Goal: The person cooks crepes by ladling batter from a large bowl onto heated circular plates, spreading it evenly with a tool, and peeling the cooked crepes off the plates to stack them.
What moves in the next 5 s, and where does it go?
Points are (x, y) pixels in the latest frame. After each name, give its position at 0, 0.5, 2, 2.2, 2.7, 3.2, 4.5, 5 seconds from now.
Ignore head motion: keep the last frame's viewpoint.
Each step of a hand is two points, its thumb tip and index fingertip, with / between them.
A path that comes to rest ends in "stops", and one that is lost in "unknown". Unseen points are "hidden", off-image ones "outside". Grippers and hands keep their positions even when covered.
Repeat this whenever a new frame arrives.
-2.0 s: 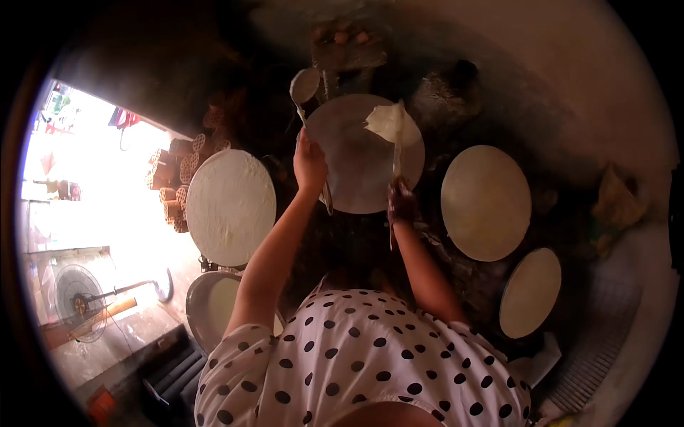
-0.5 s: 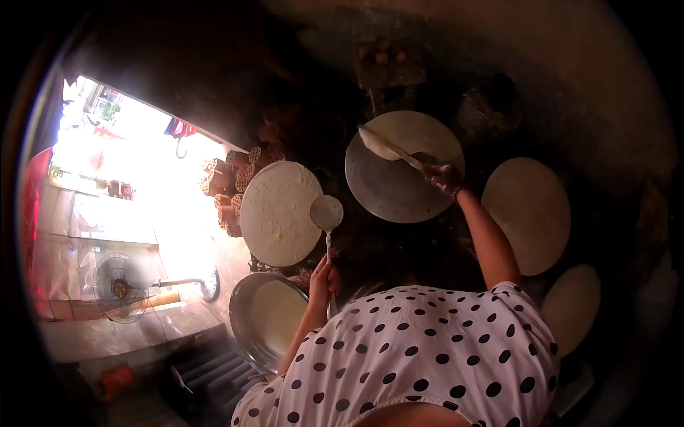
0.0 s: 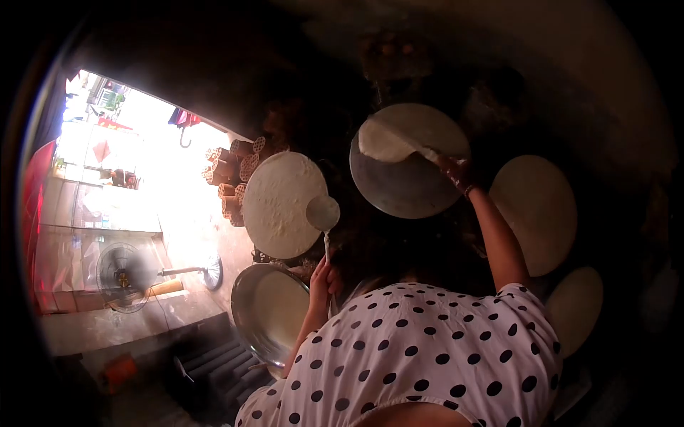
metal ladle: (326, 243) (328, 250) (317, 285) (303, 297) (275, 301) (303, 293) (355, 269) (380, 250)
long flat spreading spatula: (421, 148) (423, 140) (380, 197) (406, 212) (417, 216) (438, 218) (436, 192) (453, 186)
left hand: (327, 263)/(332, 249) (328, 268)/(332, 256) (317, 304)/(322, 291) (304, 315)/(308, 303) (279, 319)/(282, 306) (304, 310)/(309, 297) (352, 290)/(358, 276) (375, 264)/(383, 256)
right hand: (437, 163)/(438, 161) (441, 162)/(443, 155) (385, 216)/(389, 218) (392, 225)/(393, 228) (408, 229)/(405, 239) (430, 232)/(426, 239) (443, 205)/(446, 199) (459, 201)/(458, 192)

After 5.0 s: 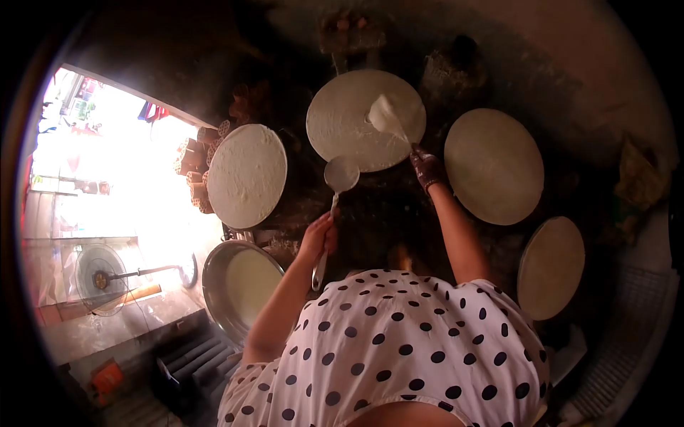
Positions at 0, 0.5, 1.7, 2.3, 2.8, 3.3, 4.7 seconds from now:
metal ladle: (335, 203) (349, 146) (413, 282) (490, 312) (529, 397) (518, 402) (521, 362)
long flat spreading spatula: (407, 141) (379, 161) (424, 284) (513, 325) outside (484, 423) (499, 404)
left hand: (330, 217)/(338, 209) (353, 151)/(355, 148) (381, 290)/(398, 288) (478, 330)/(483, 320) (523, 401)/(524, 396) (514, 400)/(519, 398) (509, 364)/(511, 362)
right hand: (414, 155)/(414, 147) (389, 174)/(393, 164) (427, 308)/(431, 305) (491, 341)/(488, 338) outside outside (490, 401)/(492, 402)

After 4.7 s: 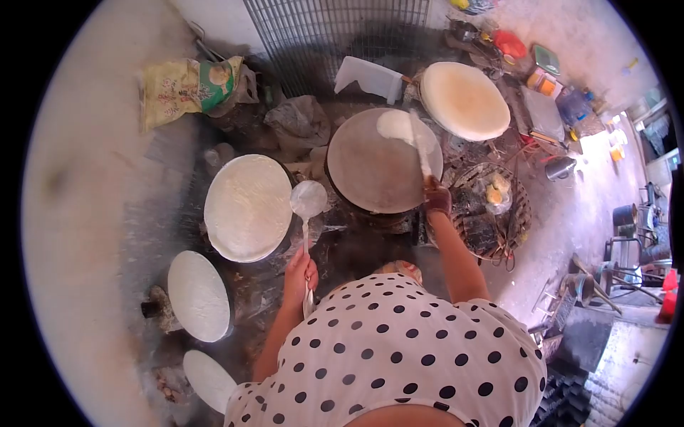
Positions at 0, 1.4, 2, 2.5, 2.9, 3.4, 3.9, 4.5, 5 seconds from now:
metal ladle: (306, 231) (333, 243) (336, 250) (350, 278) (331, 301) (305, 338) (309, 329) (344, 292) (364, 265)
long flat spreading spatula: (424, 162) (403, 153) (401, 170) (395, 168) (422, 204) (363, 217) (412, 215) (406, 222) (432, 204)
left hand: (306, 253)/(312, 242) (335, 261)/(339, 250) (341, 270)/(343, 257) (356, 299)/(357, 287) (339, 323)/(340, 308) (312, 356)/(312, 342) (316, 348)/(318, 334) (346, 316)/(349, 300) (369, 293)/(370, 277)
right hand: (422, 183)/(426, 174) (417, 164)/(416, 157) (429, 171)/(420, 162) (424, 176)/(422, 167) (426, 222)/(424, 221) (370, 240)/(374, 236) (404, 236)/(407, 236) (426, 230)/(422, 230) (451, 215)/(446, 216)

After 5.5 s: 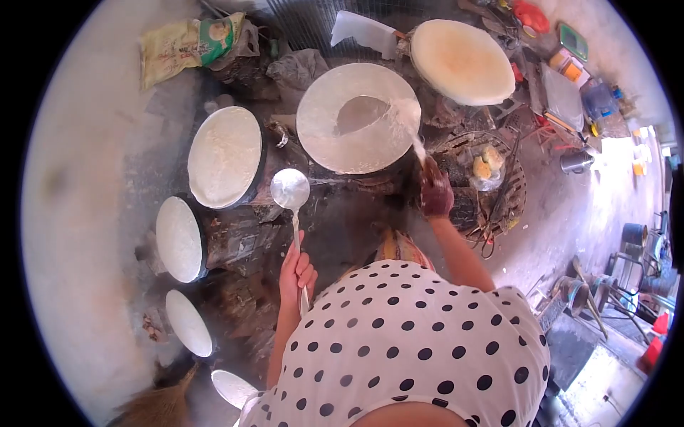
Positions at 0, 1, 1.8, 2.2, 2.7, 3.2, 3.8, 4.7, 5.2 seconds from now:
metal ladle: (295, 222) (295, 233) (301, 216) (315, 174) (278, 185) (271, 272) (238, 340) (250, 252) (284, 188)
long flat spreading spatula: (419, 149) (394, 133) (380, 150) (365, 173) (379, 159) (372, 118) (206, 222) outside (520, 89)
thin round crepe: (224, 156) (224, 156) (224, 156) (224, 156) (224, 156) (224, 156) (224, 156) (319, 2) (459, 55)
left hand: (295, 250)/(302, 234) (293, 259)/(301, 244) (299, 230)/(306, 220) (321, 176)/(324, 177) (285, 204)/(292, 194) (272, 285)/(277, 273) (250, 355)/(248, 344) (259, 274)/(261, 260) (284, 211)/(290, 198)
right hand: (418, 170)/(421, 156) (400, 149)/(400, 140) (397, 163)/(394, 152) (374, 194)/(374, 179) (384, 182)/(383, 168) (365, 150)/(368, 137) (219, 208)/(211, 201) outside (495, 89)/(491, 96)

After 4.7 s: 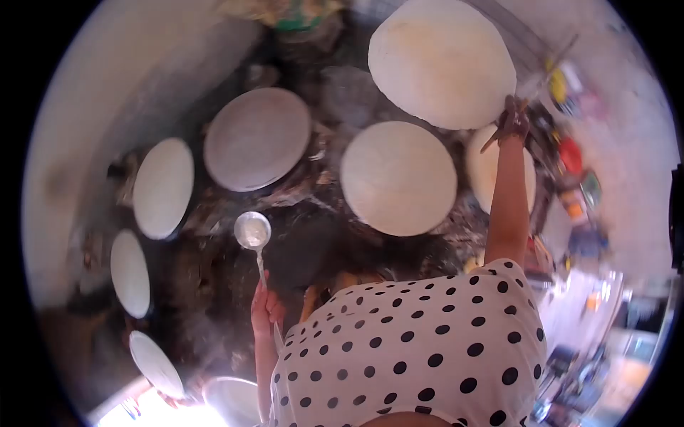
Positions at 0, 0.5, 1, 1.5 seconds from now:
metal ladle: (260, 262) (328, 222) (271, 305) (253, 411)
long flat spreading spatula: (531, 94) (533, 219) (420, 161) (226, 384)
thin round crepe: (441, 64) (505, 171) (497, 179) hidden
left hand: (262, 288)/(267, 274) (323, 246)/(329, 234) (272, 319)/(272, 307) (257, 411)/(255, 407)
right hand: (505, 99)/(501, 106) (515, 210)/(507, 213) (409, 187)/(403, 184) (231, 380)/(228, 378)

